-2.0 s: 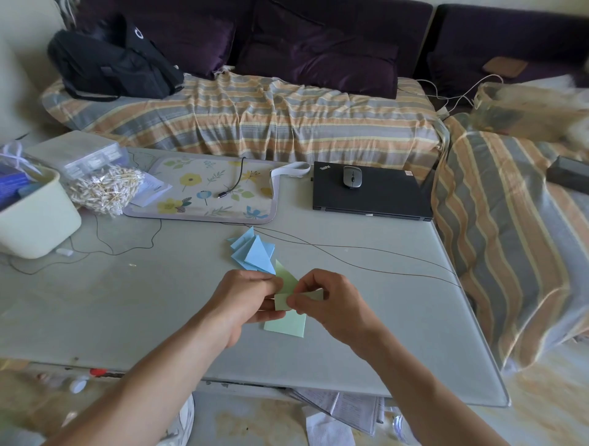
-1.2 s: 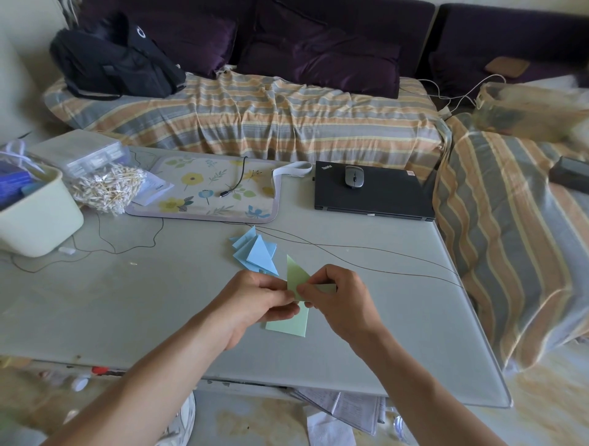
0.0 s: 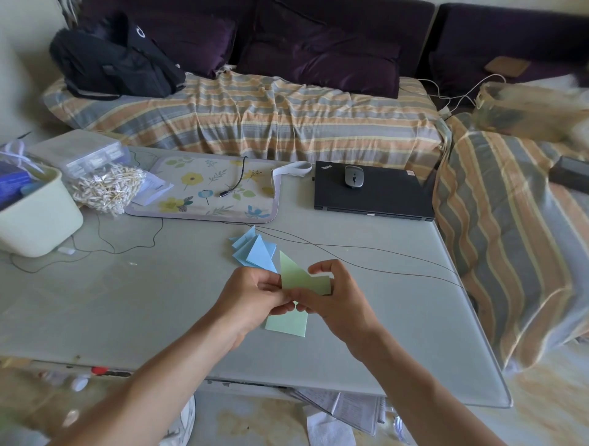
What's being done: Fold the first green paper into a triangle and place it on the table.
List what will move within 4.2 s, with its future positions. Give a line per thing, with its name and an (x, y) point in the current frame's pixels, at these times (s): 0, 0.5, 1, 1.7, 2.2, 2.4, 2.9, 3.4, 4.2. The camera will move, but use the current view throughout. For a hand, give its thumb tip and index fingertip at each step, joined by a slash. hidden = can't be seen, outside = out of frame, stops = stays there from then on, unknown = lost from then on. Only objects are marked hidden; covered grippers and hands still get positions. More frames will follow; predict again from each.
green paper folded into a triangle: (298, 278) (294, 278) (286, 277) (294, 291) (302, 305) (300, 306) (300, 311) (292, 298) (296, 291)
left hand: (296, 295)/(294, 290) (284, 295)/(291, 292) (274, 291)/(282, 288) (289, 284)/(288, 285) (296, 280)/(292, 278) (299, 281)/(297, 272) (299, 281)/(296, 275) (283, 267)/(284, 271) (270, 282)/(288, 270)
right hand: (290, 293)/(310, 275) (300, 295)/(313, 277) (314, 284)/(316, 271) (308, 290)/(314, 271) (312, 282)/(311, 289) (309, 282)/(308, 289) (305, 284)/(303, 291) (301, 283)/(301, 290) (309, 278)/(306, 285)

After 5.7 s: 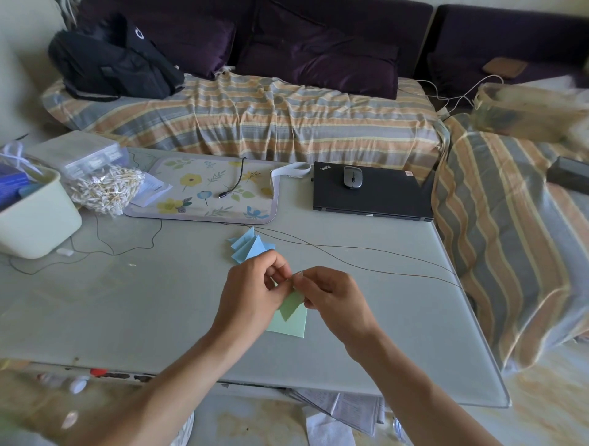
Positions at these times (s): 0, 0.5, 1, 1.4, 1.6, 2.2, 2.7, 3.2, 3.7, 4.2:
green paper folded into a triangle: (292, 303) (290, 303) (287, 314) (284, 310) (283, 310) (285, 312) (289, 314) (300, 307) (297, 315) (291, 313)
left hand: (294, 282)/(289, 281) (291, 275)/(291, 276) (296, 285)/(295, 284) (291, 275)/(290, 279) (291, 275)/(292, 277) (289, 278)/(292, 281) (286, 285)/(287, 288) (295, 300)/(292, 291) (289, 285)/(288, 293) (282, 280)/(293, 285)
right hand: (297, 277)/(291, 287) (294, 283)/(296, 290) (292, 295)/(295, 295) (296, 283)/(297, 298) (294, 285)/(299, 298) (295, 280)/(296, 295) (303, 288)/(303, 291) (302, 286)/(299, 293) (304, 286)/(302, 291) (295, 285)/(294, 288)

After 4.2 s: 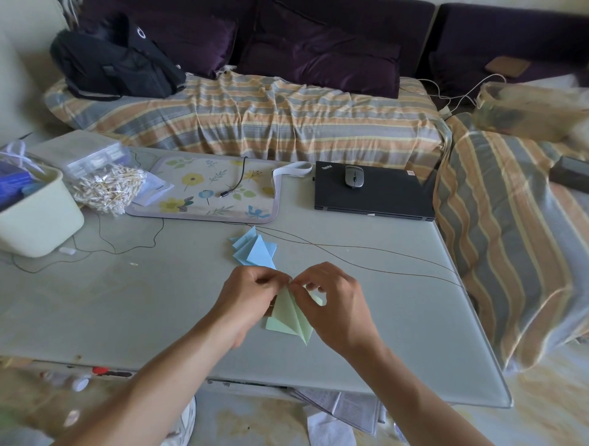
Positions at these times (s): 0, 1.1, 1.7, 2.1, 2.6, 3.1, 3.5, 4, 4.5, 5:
green paper folded into a triangle: (293, 312) (303, 300) (297, 284) (292, 292) (297, 304) (298, 283) (291, 293) stops
left hand: (284, 279)/(294, 284) (285, 281)/(288, 275) (280, 283)/(282, 286) (284, 282)/(287, 284) (293, 287)/(297, 296) (287, 283)/(287, 283) (284, 268)/(296, 280) (283, 273)/(287, 281) stops
right hand: (296, 284)/(296, 287) (300, 275)/(299, 286) (309, 280)/(308, 276) (312, 285)/(303, 285) (305, 286)/(302, 290) (312, 279)/(314, 279) (313, 287)/(307, 282) (314, 286)/(305, 281) (318, 283)/(310, 279) (318, 286)/(309, 283)

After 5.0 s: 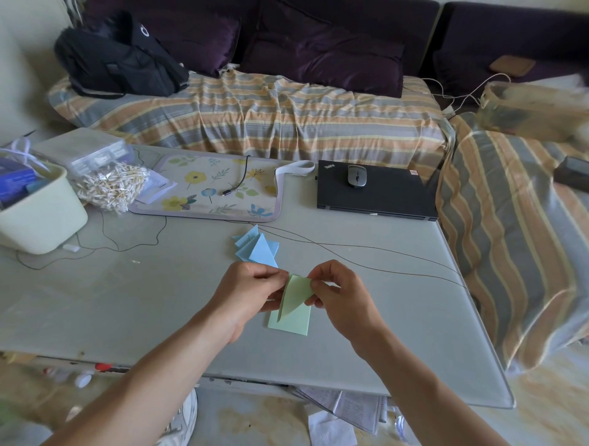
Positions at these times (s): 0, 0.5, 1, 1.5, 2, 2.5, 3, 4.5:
green paper folded into a triangle: (294, 293) (297, 297) (303, 297) (304, 302) (313, 290) (317, 289) (313, 292) (300, 281)
left hand: (285, 276)/(291, 279) (291, 282)/(296, 281) (296, 288)/(301, 285) (291, 302)/(302, 299) (280, 293)/(299, 296) (298, 294)/(303, 299) (311, 292)/(302, 305) (290, 277)/(299, 286)
right hand: (320, 285)/(311, 282) (304, 281)/(308, 284) (307, 281)/(315, 279) (305, 282)/(303, 286) (318, 269)/(316, 274) (324, 267)/(319, 274) (318, 270)/(314, 278) (314, 277)/(309, 284)

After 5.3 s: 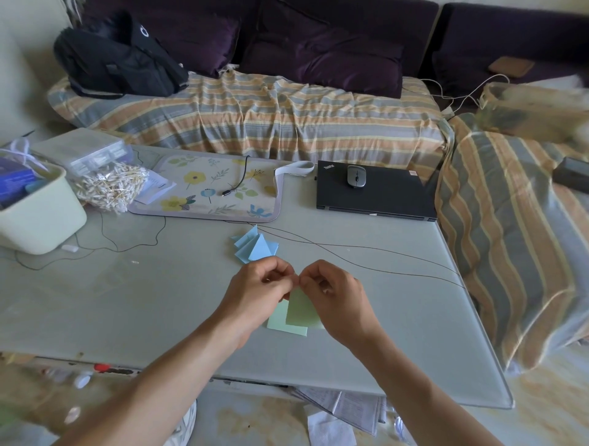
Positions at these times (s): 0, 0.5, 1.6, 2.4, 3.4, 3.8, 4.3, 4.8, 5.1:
green paper folded into a triangle: (302, 309) (301, 302) (285, 276) (284, 287) (292, 295) (289, 302) (288, 297) (293, 308) (293, 301)
left hand: (294, 279)/(296, 283) (297, 273)/(295, 278) (283, 267)/(280, 272) (287, 272)/(278, 250) (304, 284)/(289, 286) (294, 289)/(290, 286) (284, 288)/(281, 287) (291, 293)/(288, 294) (285, 290)/(282, 291)
right hand: (307, 279)/(304, 287) (300, 279)/(305, 292) (313, 275)/(310, 286) (311, 283)/(312, 289) (310, 283)/(312, 291) (301, 290)/(304, 295) (304, 289)/(304, 291) (302, 290)/(298, 294) (318, 290)/(312, 293)

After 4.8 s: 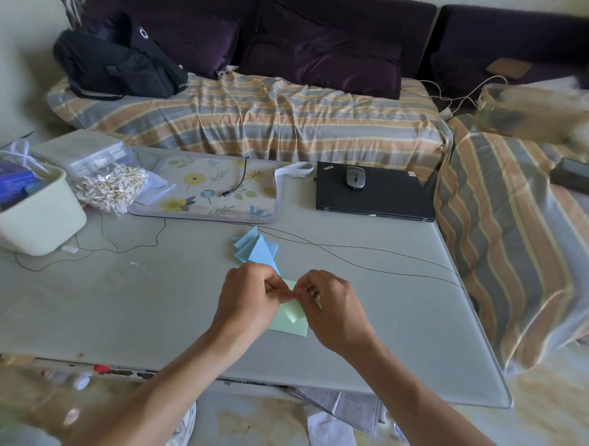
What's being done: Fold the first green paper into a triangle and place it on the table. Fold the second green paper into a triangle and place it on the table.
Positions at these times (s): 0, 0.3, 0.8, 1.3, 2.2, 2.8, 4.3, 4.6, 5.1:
green paper folded into a triangle: (293, 308) (293, 302) (289, 280) (280, 280) (280, 246) stops
green rectangular paper sheet: (287, 322) (287, 322) (287, 322) (287, 322) (287, 322) (280, 307) (296, 302) (293, 294) (292, 298)
left hand: (291, 293)/(288, 295) (285, 291)/(282, 291) (284, 290)/(282, 300) (269, 288)/(264, 301) (239, 290)/(240, 282) (242, 299)/(248, 296) (275, 279)/(282, 285) (273, 275)/(281, 279) (273, 281)/(276, 276)
right hand: (302, 290)/(298, 295) (318, 290)/(312, 293) (317, 284)/(312, 289) (308, 288)/(305, 293) (283, 291)/(288, 271) (286, 309)/(290, 293) (309, 284)/(314, 283) (310, 276)/(318, 277) (308, 278)/(317, 282)

